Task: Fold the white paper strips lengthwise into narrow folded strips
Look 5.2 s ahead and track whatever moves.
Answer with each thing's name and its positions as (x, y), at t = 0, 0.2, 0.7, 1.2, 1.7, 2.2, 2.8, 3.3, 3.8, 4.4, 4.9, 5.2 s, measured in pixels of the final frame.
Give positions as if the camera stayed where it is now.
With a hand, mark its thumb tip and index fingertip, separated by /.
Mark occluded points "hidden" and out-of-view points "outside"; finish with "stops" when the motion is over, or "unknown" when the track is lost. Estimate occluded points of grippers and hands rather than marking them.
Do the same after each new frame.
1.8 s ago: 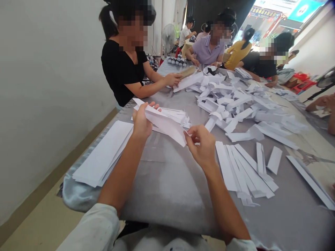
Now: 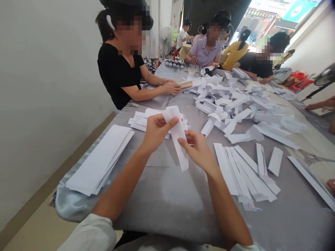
white paper strip: (178, 138) (178, 143) (178, 150) (178, 151) (177, 153) (168, 176) (193, 83) (191, 96) (196, 99) (189, 105) (187, 108) (190, 109)
left hand: (179, 117)/(180, 119) (187, 123)/(182, 122) (183, 118)/(179, 120) (182, 118)/(179, 120) (182, 118)/(178, 120) (182, 123)/(180, 127) (182, 122)/(178, 133) (188, 133)/(182, 132) (187, 130)/(182, 130) (185, 128)/(181, 129) (184, 127)/(182, 128) (186, 129)/(185, 129)
right hand: (177, 138)/(177, 138) (179, 135)/(183, 129) (183, 133)/(184, 135) (182, 134)/(183, 136) (181, 134)/(183, 136) (191, 132)/(189, 117) (183, 133)/(185, 138) (183, 133)/(181, 135) (184, 133)/(182, 137) (186, 132)/(183, 136) (186, 130)/(183, 136) (188, 128)/(186, 134)

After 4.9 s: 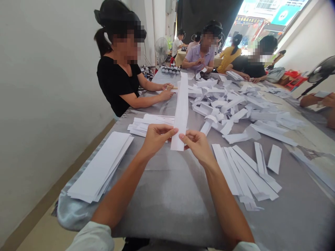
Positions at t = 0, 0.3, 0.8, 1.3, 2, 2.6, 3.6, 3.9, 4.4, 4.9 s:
white paper strip: (182, 112) (184, 113) (185, 112) (184, 115) (183, 120) (184, 126) (180, 130) (177, 138) (174, 142) (176, 146)
right hand: (181, 133)/(180, 139) (183, 131)/(183, 137) (183, 131)/(185, 139) (183, 132)/(186, 140) (182, 132)/(182, 137) (182, 133)/(186, 139) (182, 132)/(184, 139) (182, 131)/(186, 141) (185, 128)/(185, 139) (185, 128)/(187, 142)

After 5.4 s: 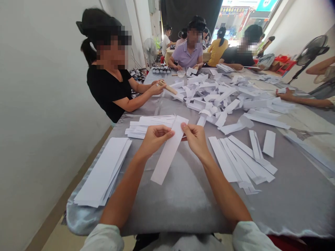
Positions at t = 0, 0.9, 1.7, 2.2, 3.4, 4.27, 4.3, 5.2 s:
white paper strip: (171, 148) (167, 145) (153, 133) (158, 137) (166, 151) (166, 149) (167, 150) (173, 149)
left hand: (177, 133)/(174, 134) (173, 128)/(172, 130) (146, 114)/(142, 119) (142, 111)/(157, 118) (164, 121)/(167, 116) (170, 129)/(167, 120) (170, 129)/(167, 119) (165, 124)/(161, 121)
right hand: (182, 122)/(181, 136) (181, 122)/(176, 135) (161, 158)/(166, 167) (162, 150)/(165, 155) (174, 137)/(170, 137) (172, 131)/(174, 129) (173, 130)/(175, 129) (175, 139)/(171, 123)

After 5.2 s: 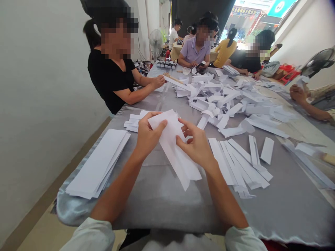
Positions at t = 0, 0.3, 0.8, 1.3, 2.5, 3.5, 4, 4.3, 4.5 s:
white paper strip: (175, 147) (171, 141) (170, 152) (180, 159) (183, 151) (186, 149) (185, 148) (186, 146) (182, 148)
left hand: (169, 120)/(165, 117) (161, 116)/(156, 112) (162, 117)/(157, 112) (179, 129)/(176, 120) (185, 145)/(179, 124) (190, 153)/(192, 131) (191, 148)/(191, 141) (190, 142)/(185, 140) (182, 128)/(178, 120)
right hand: (178, 137)/(175, 120) (181, 144)/(173, 122) (182, 148)/(172, 136) (181, 126)/(177, 127) (194, 119)/(184, 123) (202, 116)/(193, 121) (195, 117)/(195, 132) (192, 118)/(188, 128) (186, 122)/(182, 133)

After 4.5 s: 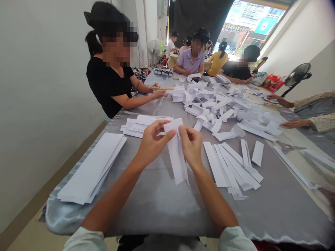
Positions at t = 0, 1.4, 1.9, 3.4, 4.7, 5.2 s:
white paper strip: (177, 150) (166, 163) (163, 158) (162, 148) (150, 130) (161, 138)
left hand: (177, 131)/(174, 124) (174, 130)/(173, 128) (170, 130)/(166, 119) (170, 129)/(160, 118) (147, 117)/(142, 114) (167, 127)/(162, 120)
right hand: (181, 126)/(177, 136) (174, 130)/(181, 146) (170, 133)/(170, 145) (166, 134)/(170, 147) (174, 148)/(166, 141) (167, 135)/(168, 142)

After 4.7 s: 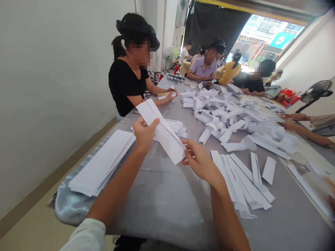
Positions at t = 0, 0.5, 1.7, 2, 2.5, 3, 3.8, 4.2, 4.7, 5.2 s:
white paper strip: (162, 131) (173, 140) (176, 134) (177, 128) (176, 122) (174, 115) (186, 133) (186, 140) (182, 158) (187, 160)
left hand: (161, 118)/(156, 115) (180, 131)/(175, 123) (184, 137)/(178, 127) (183, 137)/(176, 126) (182, 134)/(174, 127) (181, 132)/(174, 126) (185, 135)/(183, 134) (187, 131)/(184, 126) (184, 127)/(180, 123) (193, 135)/(189, 136)
right hand: (184, 152)/(177, 144) (180, 139)/(180, 145) (178, 145)/(180, 152) (177, 146)/(179, 152) (178, 142)/(180, 151) (172, 146)/(178, 152) (194, 140)/(194, 129) (187, 147)/(186, 145) (187, 147)/(185, 141) (195, 141)/(196, 132)

